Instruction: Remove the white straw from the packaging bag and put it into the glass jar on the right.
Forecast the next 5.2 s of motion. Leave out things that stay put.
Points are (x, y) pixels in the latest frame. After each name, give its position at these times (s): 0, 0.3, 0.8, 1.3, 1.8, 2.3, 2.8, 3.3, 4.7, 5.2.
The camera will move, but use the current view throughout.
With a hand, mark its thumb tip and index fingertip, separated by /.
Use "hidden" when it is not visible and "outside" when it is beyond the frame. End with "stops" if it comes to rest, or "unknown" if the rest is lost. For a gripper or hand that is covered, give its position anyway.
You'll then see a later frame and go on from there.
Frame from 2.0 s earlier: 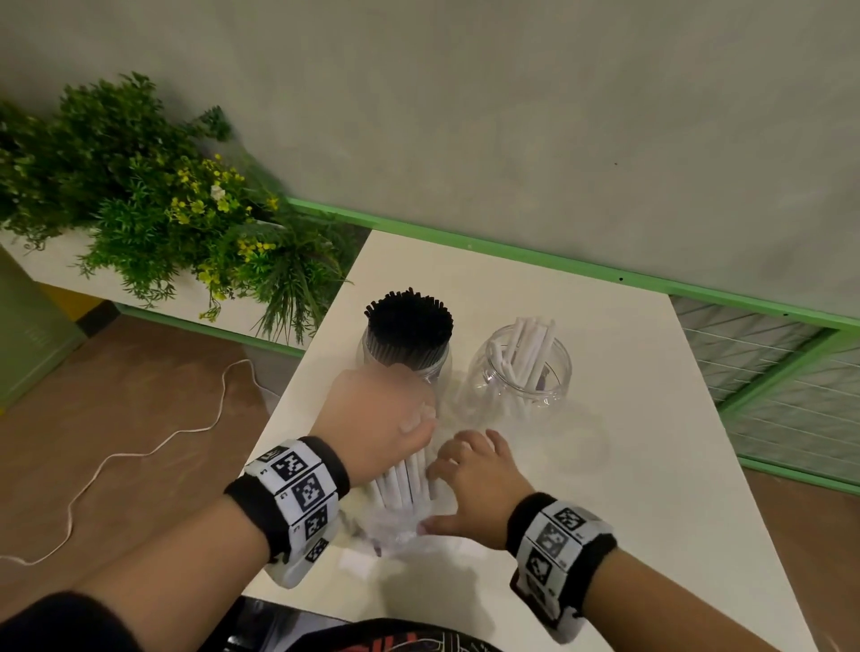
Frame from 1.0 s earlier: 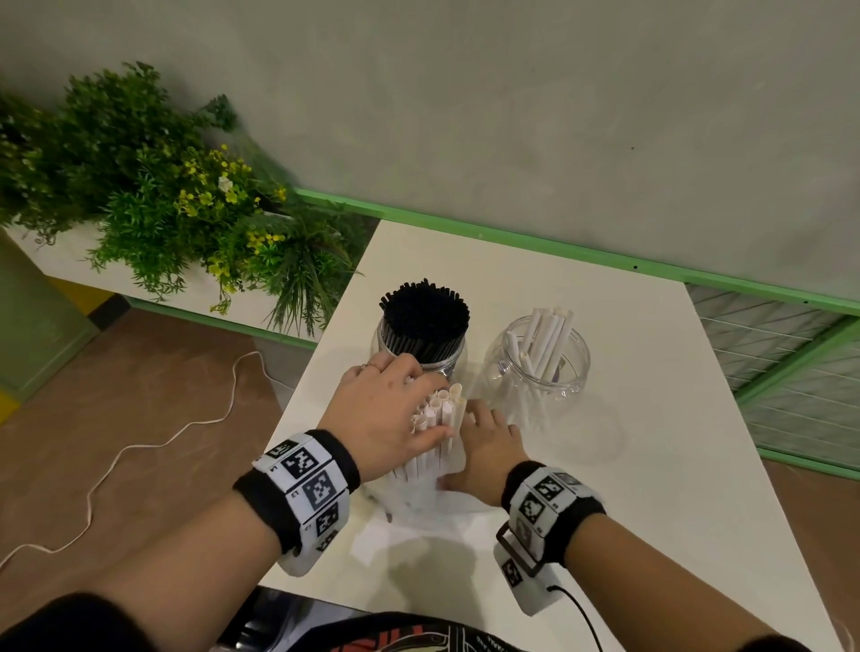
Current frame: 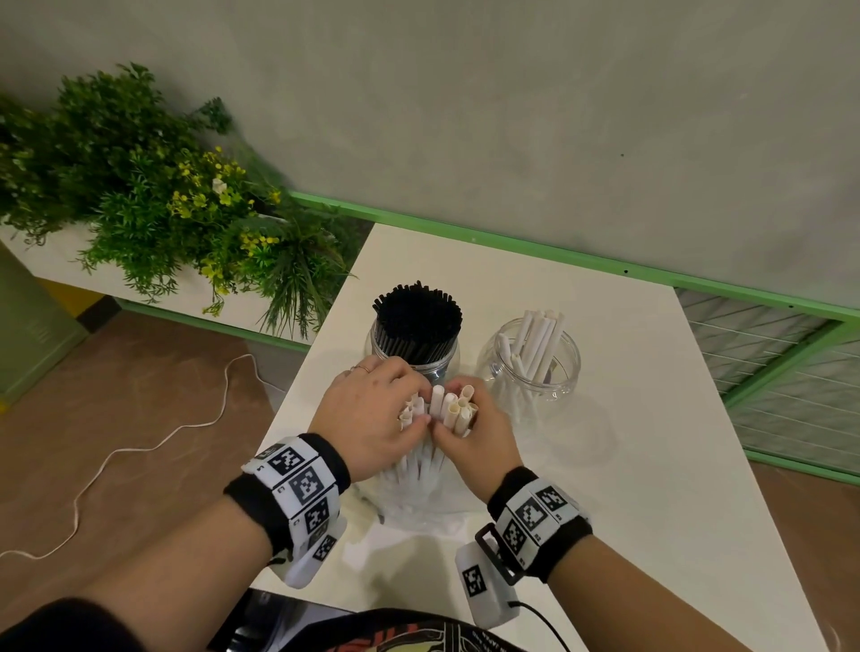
small bunch of white straws: (451, 419) (465, 417) (473, 404) (474, 408) (621, 292) (572, 322) (554, 352) (522, 370) (527, 348) (525, 351)
left hand: (428, 418)/(424, 400) (429, 411)/(428, 403) (431, 409)/(430, 401) (438, 410)/(438, 402) (437, 407)/(436, 402) (432, 410)/(432, 404) (427, 406)/(427, 401) (425, 404)/(426, 399) stops
right hand: (431, 424)/(443, 395) (467, 382)/(490, 336) (486, 349)/(478, 317) (473, 351)/(480, 311) (652, 211)/(687, 136) (597, 260)/(599, 211) (571, 308)/(567, 287) (512, 352)/(506, 346) (523, 311)/(535, 302) (530, 309)/(531, 301)

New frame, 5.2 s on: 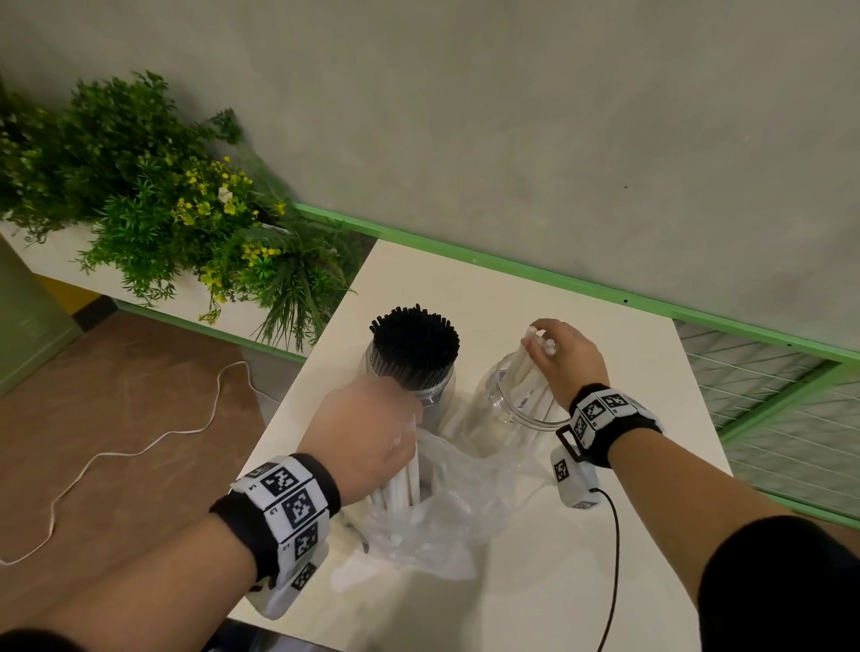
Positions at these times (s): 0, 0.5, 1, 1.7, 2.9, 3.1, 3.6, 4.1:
large bundle of white straws: (398, 477) (397, 477) (397, 477) (396, 477) (375, 458) (382, 467) (367, 484) (376, 488)
small bunch of white straws: hidden hidden hidden hidden hidden hidden (412, 469) (430, 468)
left hand: (411, 431)/(411, 428) (409, 430)/(410, 426) (408, 431)/(409, 425) (407, 430)/(408, 426) (378, 461)/(388, 405) (379, 451)/(386, 419) (378, 446)/(384, 428) (388, 446)/(390, 433)
right hand: (528, 338)/(530, 330) (526, 343)/(529, 335) (526, 340)/(534, 330) (562, 375)/(559, 362) (369, 474)/(376, 429) (376, 462)/(386, 427) (390, 458)/(399, 444) (449, 408)/(426, 402)

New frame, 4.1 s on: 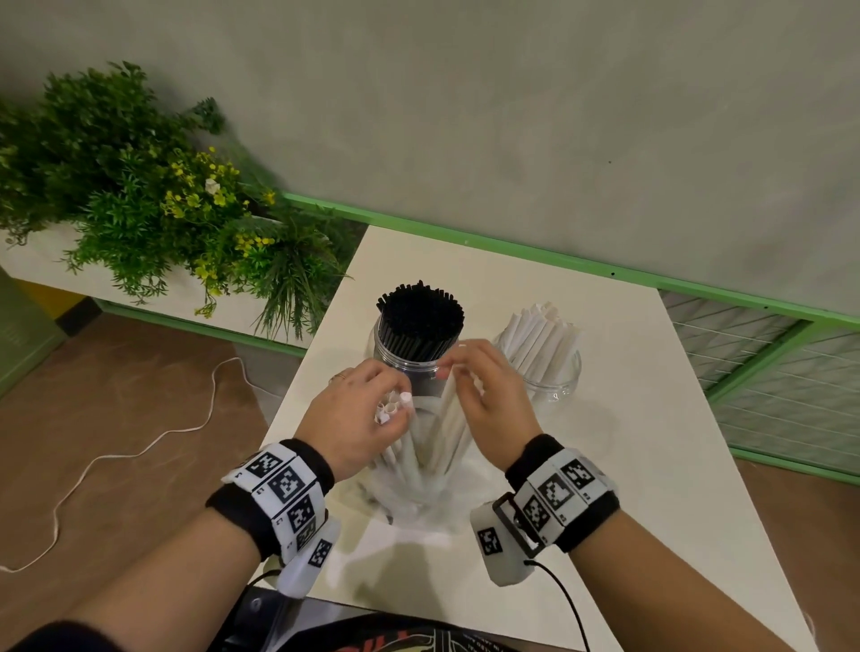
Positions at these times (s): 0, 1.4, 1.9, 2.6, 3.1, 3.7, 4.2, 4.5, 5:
large bundle of white straws: (398, 450) (407, 431) stops
small bunch of white straws: (449, 428) (576, 327) (555, 343) (555, 293) (596, 273) (597, 310) (525, 358) (517, 359) hidden
right hand: (462, 372)/(441, 367) (640, 290)/(615, 273) (597, 305)/(573, 287) (582, 207)/(557, 196) (671, 198)/(670, 177) (673, 246)/(669, 220) (544, 320)/(526, 312) (534, 340)/(534, 302) (497, 329)/(509, 303)

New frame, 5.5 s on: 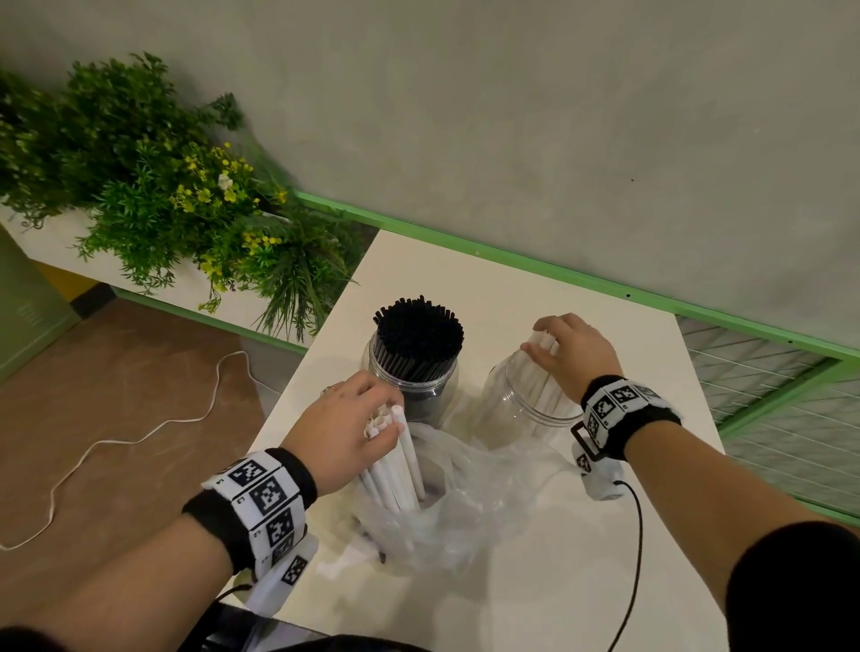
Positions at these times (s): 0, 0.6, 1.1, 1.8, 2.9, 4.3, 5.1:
large bundle of white straws: (394, 462) (393, 463) (399, 461) (402, 460) (393, 457) (396, 487) (389, 476)
small bunch of white straws: hidden hidden hidden hidden hidden (438, 453) (498, 413)
left hand: (397, 427)/(400, 414) (396, 427)/(402, 419) (407, 424)/(412, 418) (410, 422)/(416, 410) (395, 433)/(404, 393) (419, 437)/(422, 431) (405, 415)/(409, 413)
right hand: (528, 343)/(538, 328) (544, 337)/(547, 335) (553, 335)/(551, 329) (511, 364)/(508, 336) (383, 444)/(389, 413) (420, 439)/(421, 416) (545, 349)/(541, 339)

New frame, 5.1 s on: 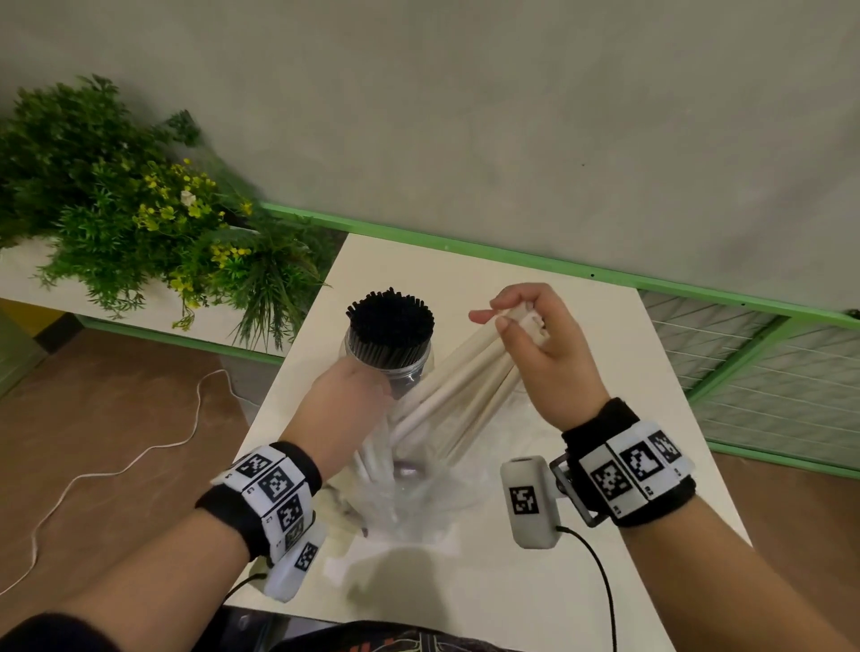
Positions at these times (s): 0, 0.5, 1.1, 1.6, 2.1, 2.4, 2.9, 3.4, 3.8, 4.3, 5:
large bundle of white straws: (374, 457) (374, 441) (374, 439) (375, 441) (375, 446) (374, 445) (372, 442) (372, 443) (371, 442) (373, 443) (362, 428)
small bunch of white straws: (466, 380) (575, 294) (550, 328) (515, 360) (509, 365) hidden hidden hidden hidden hidden hidden
left hand: (384, 399)/(388, 396) (387, 392)/(392, 393) (386, 395)/(390, 392) (386, 397)/(392, 394) (386, 400)/(392, 398) (389, 398)/(392, 396) (385, 397)/(389, 395) (385, 398)/(391, 395) (387, 399)/(391, 396) (388, 398)/(395, 390) (369, 441)/(360, 389)
right hand: (504, 318)/(499, 309) (642, 240)/(650, 216) (594, 273)/(582, 253) (519, 324)/(513, 320) (525, 337)/(527, 332) (542, 349)/(525, 325) (511, 346)/(524, 299) (487, 338)/(495, 322) (498, 311)/(501, 309) (498, 315)/(494, 291) (373, 456)/(366, 396)

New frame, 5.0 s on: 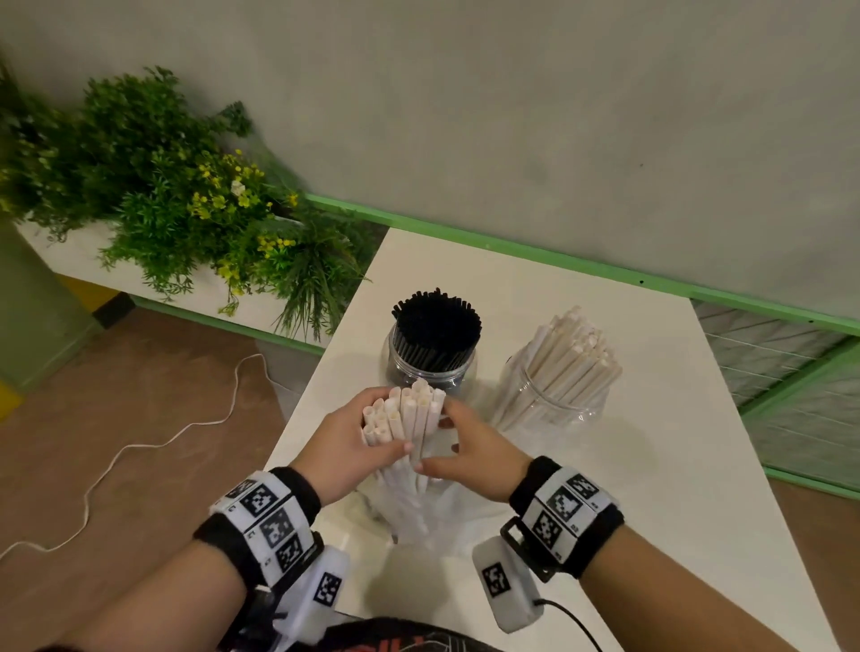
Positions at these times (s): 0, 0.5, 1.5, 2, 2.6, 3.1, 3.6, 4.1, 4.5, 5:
large bundle of white straws: (404, 433) (393, 444) (397, 456) (405, 456) (408, 457) (406, 454) stops
small bunch of white straws: hidden (438, 422) (448, 437) (563, 341) (634, 331) (564, 370) (544, 386) hidden hidden hidden
left hand: (411, 447)/(404, 392) (420, 433)/(412, 410) (411, 415)/(423, 416) (422, 410)/(429, 414) (422, 411)/(429, 416) (420, 409)/(430, 413) stops
right hand: (415, 462)/(410, 401) (410, 440)/(415, 402) (469, 395)/(454, 374) (625, 272)/(629, 243) (695, 276)/(697, 244) (563, 342)/(557, 329) (549, 358)/(540, 324) (536, 356)/(550, 308) (534, 342)/(556, 315) (540, 333)/(537, 308)

